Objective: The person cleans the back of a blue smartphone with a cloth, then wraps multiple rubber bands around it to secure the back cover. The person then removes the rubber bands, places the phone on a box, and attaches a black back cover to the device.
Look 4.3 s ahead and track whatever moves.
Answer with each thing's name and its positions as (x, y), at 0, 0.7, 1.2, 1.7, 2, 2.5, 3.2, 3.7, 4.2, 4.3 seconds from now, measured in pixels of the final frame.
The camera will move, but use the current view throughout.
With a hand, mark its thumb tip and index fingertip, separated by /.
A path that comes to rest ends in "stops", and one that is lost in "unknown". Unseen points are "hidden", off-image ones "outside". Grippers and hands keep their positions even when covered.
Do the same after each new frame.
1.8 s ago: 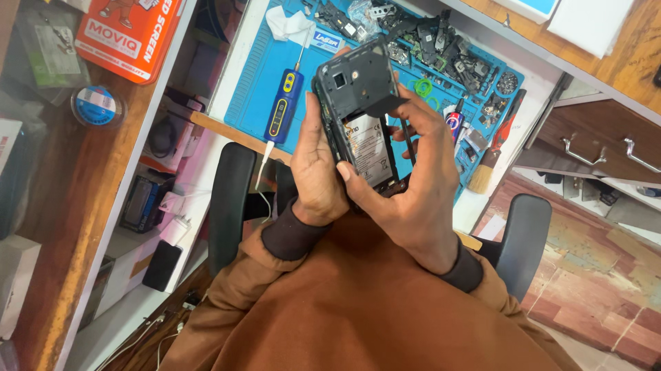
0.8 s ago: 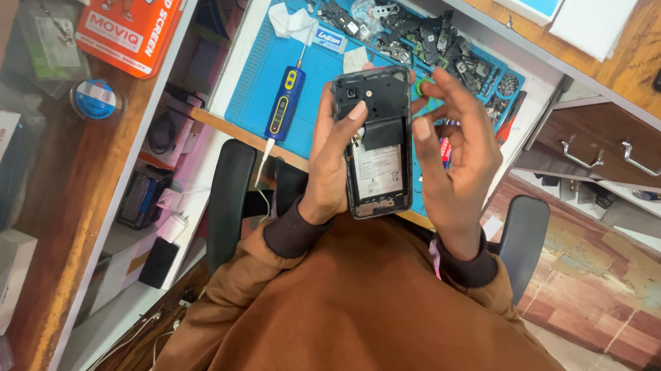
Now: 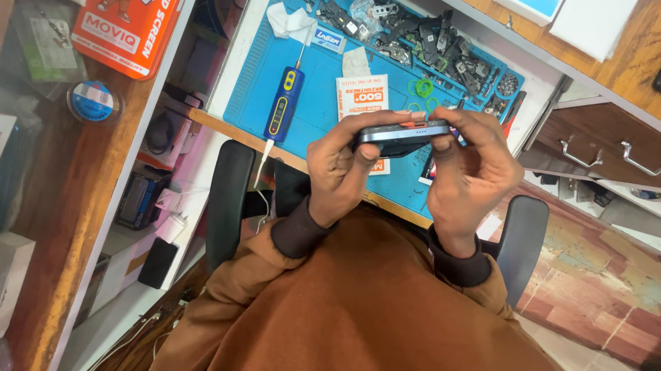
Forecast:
blue smartphone with exposed battery and inner frame: (403, 137) (393, 154) (390, 142) (389, 138) (378, 127) (373, 121) (343, 111) (341, 98) (314, 103) (312, 105)
left hand: (374, 150)/(392, 119) (368, 161)/(386, 136) (350, 97)/(380, 80) (363, 129)/(379, 117) (349, 122)/(364, 104) (340, 124)/(352, 101) (311, 120)/(296, 81) (293, 98)/(334, 58) (271, 75)/(317, 52) (263, 81)/(312, 60)
right hand: (435, 133)/(442, 116) (433, 137)/(438, 136) (422, 114)/(432, 93) (423, 114)/(433, 110) (411, 118)/(420, 104) (413, 120)/(419, 110) (426, 148)/(430, 138) (422, 141)/(417, 127) (365, 166)/(372, 152) (360, 164)/(369, 150)

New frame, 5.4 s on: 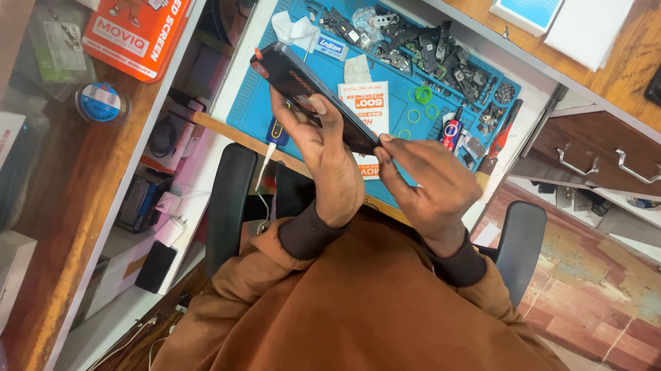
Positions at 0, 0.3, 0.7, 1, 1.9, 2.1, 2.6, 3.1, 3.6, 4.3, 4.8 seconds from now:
blue smartphone with exposed battery and inner frame: (316, 98) (325, 101) (328, 100) (331, 104) (325, 101) (318, 103) (314, 105) (329, 111) (336, 116) (378, 142) (387, 127)
left hand: (323, 103)/(284, 73) (343, 111)/(297, 79) (346, 110)/(299, 80) (350, 110)/(308, 80) (307, 100)/(298, 74) (313, 107)/(283, 81) (323, 111)/(278, 87) (339, 116)/(288, 89) (373, 131)/(305, 102) (394, 144)/(356, 122) (402, 151)/(378, 103)
right hand: (381, 147)/(389, 134) (379, 141)/(389, 123) (378, 139)/(387, 122) (377, 131)/(385, 113) (393, 150)/(403, 138) (394, 150)/(400, 134) (380, 142)/(390, 130) (381, 140)/(387, 121) (409, 136)/(419, 109) (399, 144)/(414, 124) (426, 120)/(434, 105)

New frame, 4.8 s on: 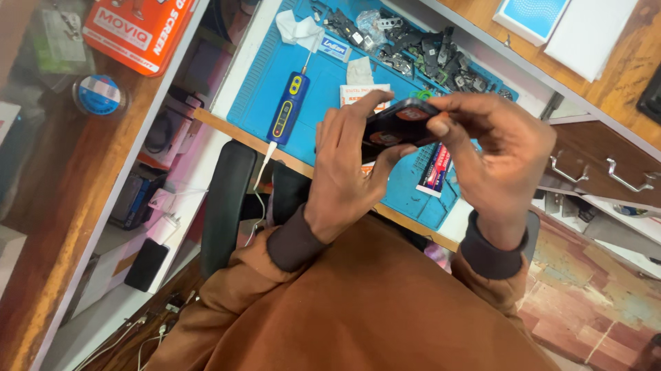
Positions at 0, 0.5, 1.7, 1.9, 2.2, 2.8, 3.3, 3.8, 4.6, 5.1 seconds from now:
blue smartphone with exposed battery and inner frame: (396, 126) (400, 150) (359, 103) (357, 103) (356, 97) (339, 93) (327, 104) (349, 97) (362, 102) (365, 104)
left hand: (409, 151)/(388, 102) (379, 148)/(412, 98) (368, 111)/(343, 65) (362, 107)/(339, 68) (363, 103)/(335, 63) (330, 109)/(323, 52) (330, 133)/(312, 50) (368, 112)/(321, 75) (374, 109)/(334, 77) (381, 115)/(340, 77)
right hand: (435, 120)/(443, 105) (447, 83)/(436, 78) (382, 134)/(392, 95) (381, 149)/(387, 106) (386, 149)/(390, 118) (388, 170)/(408, 158) (385, 179)/(403, 168) (394, 168)/(406, 148) (406, 159)/(396, 146) (401, 156)/(393, 152)

